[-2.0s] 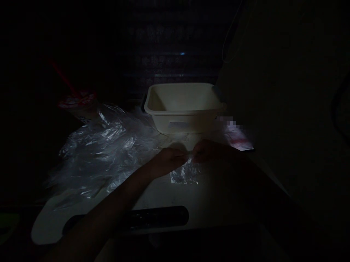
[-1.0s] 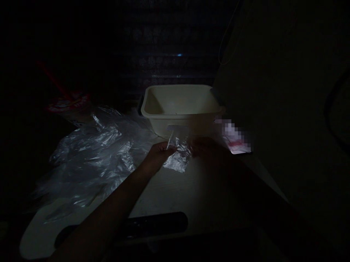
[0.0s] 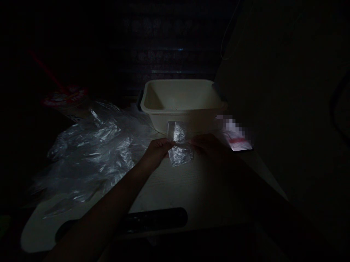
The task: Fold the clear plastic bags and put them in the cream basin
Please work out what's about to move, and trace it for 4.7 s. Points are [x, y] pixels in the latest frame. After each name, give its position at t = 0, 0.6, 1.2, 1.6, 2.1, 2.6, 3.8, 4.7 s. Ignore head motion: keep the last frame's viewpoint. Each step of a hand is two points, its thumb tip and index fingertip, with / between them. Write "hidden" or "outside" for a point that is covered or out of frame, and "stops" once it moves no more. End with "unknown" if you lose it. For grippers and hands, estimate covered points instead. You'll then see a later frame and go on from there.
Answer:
right hand: [191, 140]/[198, 150] [189, 142]/[197, 150] [186, 146]/[193, 151] [187, 146]/[194, 150] [187, 146]/[194, 151] [187, 147]/[195, 151] [187, 147]/[195, 150] [189, 144]/[197, 151]

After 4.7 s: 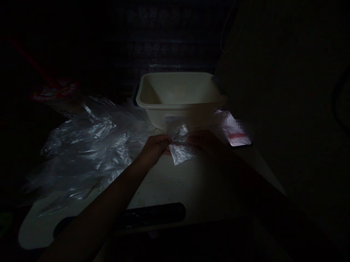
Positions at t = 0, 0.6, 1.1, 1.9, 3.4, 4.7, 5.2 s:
right hand: [187, 140]/[195, 147] [186, 141]/[193, 145] [186, 140]/[194, 146] [188, 139]/[192, 145] [190, 139]/[185, 138] [191, 135]/[186, 133] [195, 140]/[188, 133]

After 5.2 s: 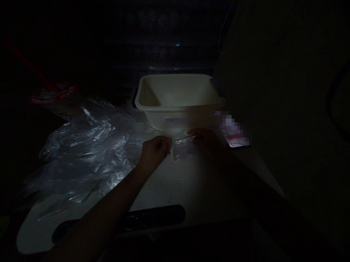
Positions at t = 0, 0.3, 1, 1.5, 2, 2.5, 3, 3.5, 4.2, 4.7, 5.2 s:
left hand: [169, 143]/[171, 141] [178, 150]/[180, 139] [182, 157]/[181, 142] stops
right hand: [194, 141]/[187, 135] [194, 142]/[189, 136] [182, 160]/[181, 143] [181, 161]/[181, 143] [184, 158]/[185, 142] [187, 155]/[187, 140] [184, 159]/[184, 142] [187, 157]/[187, 141] [185, 156]/[186, 140] [184, 159]/[183, 142] [183, 159]/[183, 142]

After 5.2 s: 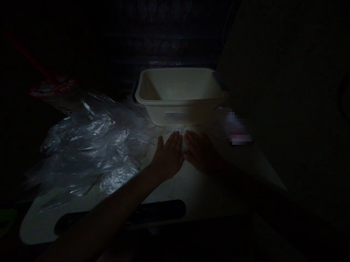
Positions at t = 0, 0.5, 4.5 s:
clear plastic bag: [183, 140] [183, 140] [168, 99]
left hand: [184, 153]/[182, 137] [185, 154]/[183, 137] [162, 127]/[170, 139]
right hand: [184, 155]/[184, 138] [184, 155]/[184, 138] [171, 90]/[173, 93]

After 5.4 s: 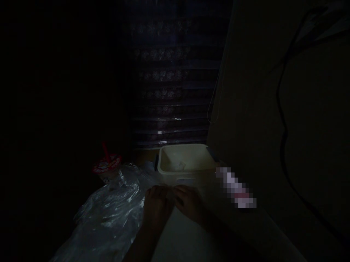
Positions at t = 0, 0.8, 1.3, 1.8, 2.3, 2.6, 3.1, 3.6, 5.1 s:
clear plastic bag: [170, 194] [182, 192] [185, 201] [192, 206] [191, 210] [191, 209] [193, 207] [192, 203] [189, 215]
left hand: [167, 197]/[171, 191] [170, 199]/[173, 192] [172, 199]/[176, 188] [179, 198]/[181, 205] [175, 191]/[176, 198] [175, 191]/[177, 199] [174, 191]/[175, 197] [177, 195]/[177, 198] [170, 189]/[174, 192]
right hand: [177, 199]/[169, 192] [192, 188]/[187, 185] [196, 188]/[193, 188] unknown

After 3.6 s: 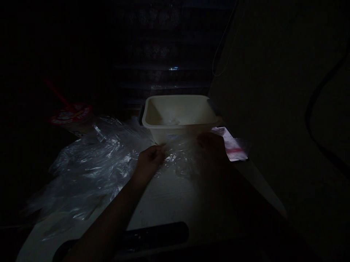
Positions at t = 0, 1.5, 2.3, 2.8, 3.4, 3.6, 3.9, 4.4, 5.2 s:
clear plastic bag: [181, 158] [176, 169] [188, 196] [180, 191] stops
left hand: [165, 150]/[165, 153] [156, 144]/[161, 147] [174, 230]/[200, 217] [191, 211]/[192, 187] [194, 230]/[203, 205] [196, 221]/[196, 197] [202, 220]/[196, 192] [203, 229]/[197, 199] [208, 237]/[203, 206]
right hand: [198, 136]/[201, 144] [187, 156]/[191, 160] [224, 168]/[213, 164] [212, 201]/[198, 189] [212, 176]/[203, 163] [212, 196]/[200, 182] [202, 198]/[190, 178] [198, 186]/[189, 168] [187, 185]/[176, 167]

